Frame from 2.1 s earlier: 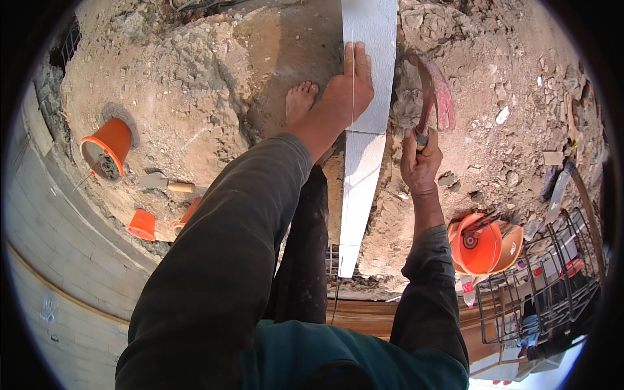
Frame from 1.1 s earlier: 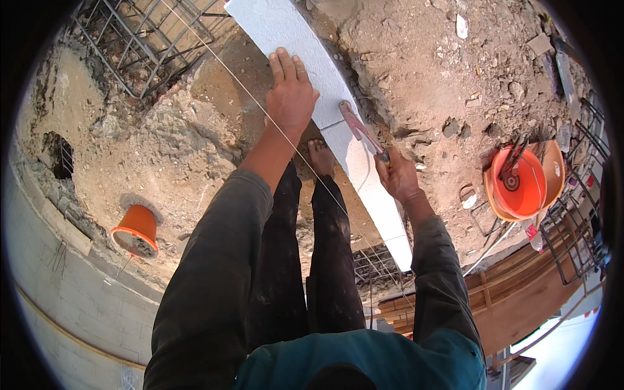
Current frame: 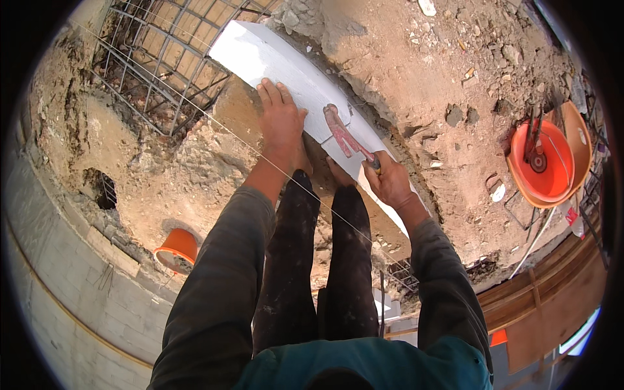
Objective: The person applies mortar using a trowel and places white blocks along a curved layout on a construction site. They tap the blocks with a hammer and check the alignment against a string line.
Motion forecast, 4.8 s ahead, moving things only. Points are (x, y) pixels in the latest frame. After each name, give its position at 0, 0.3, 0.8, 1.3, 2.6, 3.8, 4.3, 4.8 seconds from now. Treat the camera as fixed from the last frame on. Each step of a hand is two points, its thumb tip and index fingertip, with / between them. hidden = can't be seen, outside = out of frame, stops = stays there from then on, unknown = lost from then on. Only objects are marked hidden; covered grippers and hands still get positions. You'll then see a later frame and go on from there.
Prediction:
red claw hammer: (353, 139) (314, 102) (276, 64) (287, 56) (285, 34) (354, 145) (370, 149) (363, 152)
left hand: (304, 110)/(280, 84) (307, 106)/(272, 82) (302, 89)/(270, 102) (311, 86)/(278, 100) (314, 85)/(283, 99) (289, 81)/(250, 93) (320, 113)/(305, 111) (321, 113)/(308, 114)
right hand: (365, 165)/(375, 159) (339, 134)/(348, 126) (317, 94)/(324, 85) (322, 87)/(332, 84) (309, 48)/(323, 61) (364, 165)/(378, 163) (381, 148)/(384, 164) (377, 154)/(382, 165)

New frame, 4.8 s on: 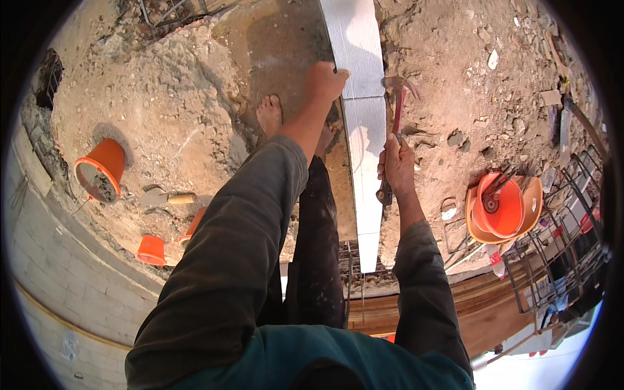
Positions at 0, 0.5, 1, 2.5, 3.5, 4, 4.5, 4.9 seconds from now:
red claw hammer: (395, 127) (381, 134) (385, 132) (152, 184) (157, 194) stops
wooden-handled trowel: (163, 198) (163, 198) (163, 198) (167, 200) (286, 22) (309, 59) (310, 128) (397, 230)
left hand: (350, 71)/(330, 66) (346, 71)/(330, 71) (354, 75)/(338, 74) (160, 199)/(154, 199) (270, 173)/(262, 154) (267, 171)/(264, 153) (264, 181)/(260, 166) (230, 203)/(225, 189)
right hand: (393, 134)/(388, 146) (382, 159)/(389, 156) (390, 159)/(399, 161) (195, 209)/(190, 193) (283, 36)/(285, 41) (306, 81)/(309, 84) (307, 163)/(316, 156) (357, 236)/(378, 229)

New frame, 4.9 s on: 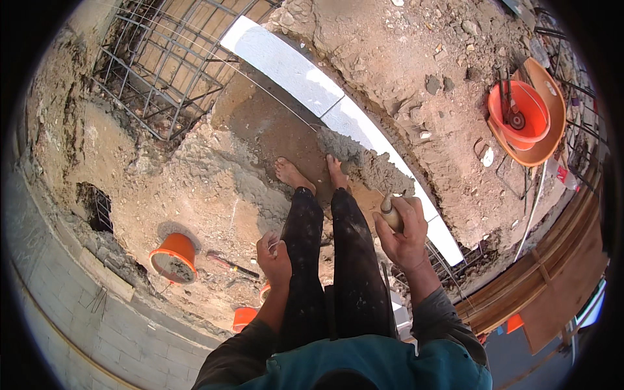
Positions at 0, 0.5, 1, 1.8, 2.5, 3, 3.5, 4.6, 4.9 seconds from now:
wooden-handled trowel: (382, 182) (364, 104) (275, 132) (362, 172) (441, 158) (389, 102) (427, 144) (396, 232) (409, 223)
left hand: (281, 241)/(273, 231) (282, 234)/(276, 221) (296, 227)/(288, 215) (319, 240)/(313, 229) (298, 231)/(293, 219) (260, 229)/(254, 217) (247, 217)/(243, 205) (304, 200)/(308, 185) (310, 210)/(309, 195)
right hand: (377, 214)/(388, 197) (382, 170)/(387, 154) (293, 147)/(294, 151) (362, 187)/(365, 184) (414, 176)/(422, 169) (387, 150)/(395, 142) (394, 183)/(401, 178) (375, 224)/(369, 222) (390, 211)/(387, 210)

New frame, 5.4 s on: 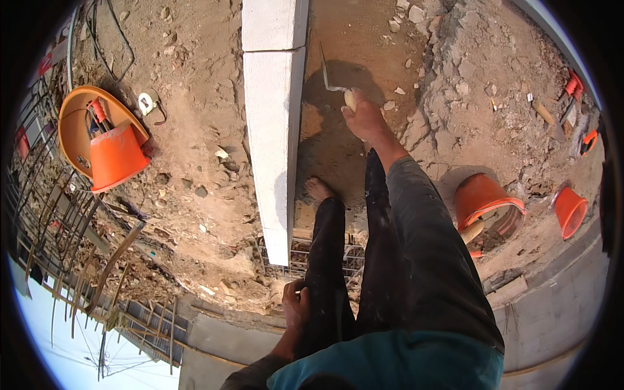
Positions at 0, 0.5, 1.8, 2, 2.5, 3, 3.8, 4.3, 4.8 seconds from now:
wooden-handled trowel: (328, 80) (338, 52) (343, 128) (357, 85) (328, 165) (328, 174) (311, 191) (314, 224) (333, 166)
left hand: (306, 289)/(303, 280) (306, 290)/(302, 281) (313, 311)/(308, 301) (314, 307)/(309, 298) (313, 311)/(309, 302) (312, 311)/(308, 303) (311, 313)/(308, 306) (316, 308)/(314, 301) (318, 310)/(316, 303)
right hand: (346, 100)/(354, 82) (357, 82)/(359, 69) (353, 159)/(361, 147) (357, 110)/(363, 99) (347, 191)/(344, 181) (343, 197)/(342, 188) (297, 216)/(300, 212) (287, 247)/(294, 242) (328, 190)/(337, 183)

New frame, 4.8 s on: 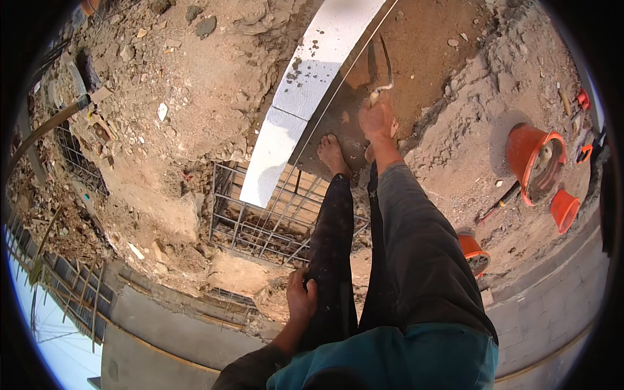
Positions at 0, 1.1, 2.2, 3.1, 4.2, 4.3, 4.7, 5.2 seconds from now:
wooden-handled trowel: (385, 70) (319, 142) (334, 74) (525, 226) (464, 290) (474, 293) (498, 300) hidden
orange bucket of mortar: (472, 254) (472, 254) (472, 254) (472, 254) (459, 259) (466, 263) (476, 273) (541, 226)
left hand: (312, 281)/(307, 270) (313, 289)/(308, 277) (329, 274)/(322, 265) (254, 263)/(252, 254) (177, 172)/(173, 151) (185, 188)/(180, 167) (194, 231)/(189, 207) (256, 299)/(245, 270)
right hand: (367, 99)/(380, 95) (311, 167)/(318, 154) (316, 126)/(322, 120) (498, 249)/(502, 244) (461, 289)/(456, 285) (467, 283)/(462, 281) (482, 300)/(480, 297) (455, 357)/(477, 344)

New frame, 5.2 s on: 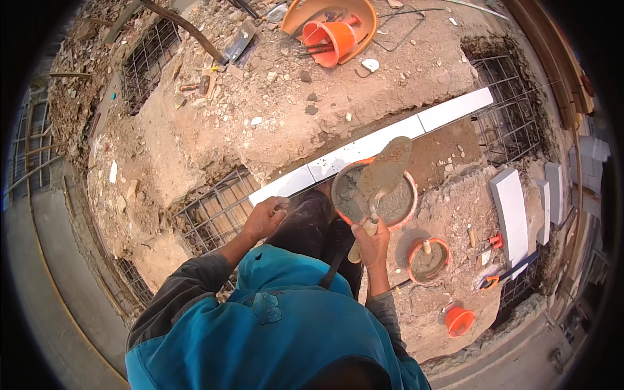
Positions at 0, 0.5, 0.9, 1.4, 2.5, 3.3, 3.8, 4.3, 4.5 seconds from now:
wooden-handled trowel: (382, 180) (284, 94) (296, 95) (298, 119) (273, 171) (306, 96) (311, 120) (300, 155) (300, 162)
orange bucket of mortar: (374, 195) (281, 111) (291, 112) (293, 107) (296, 105) stops
left hand: (281, 212)/(284, 201) (268, 166)/(265, 161) (277, 134)/(276, 134) (281, 123)/(280, 123) (297, 189)/(279, 200) (288, 147)/(280, 147) (292, 136)/(285, 134) (313, 198)/(309, 203) (312, 188)/(308, 195)
right hand: (355, 226)/(361, 225) (301, 120)/(299, 116) (313, 117)/(317, 107) (300, 129)/(306, 129) (290, 173)/(288, 168) (321, 109)/(322, 101) (314, 124)/(315, 124) (321, 156)/(316, 150) (316, 161)/(311, 155)

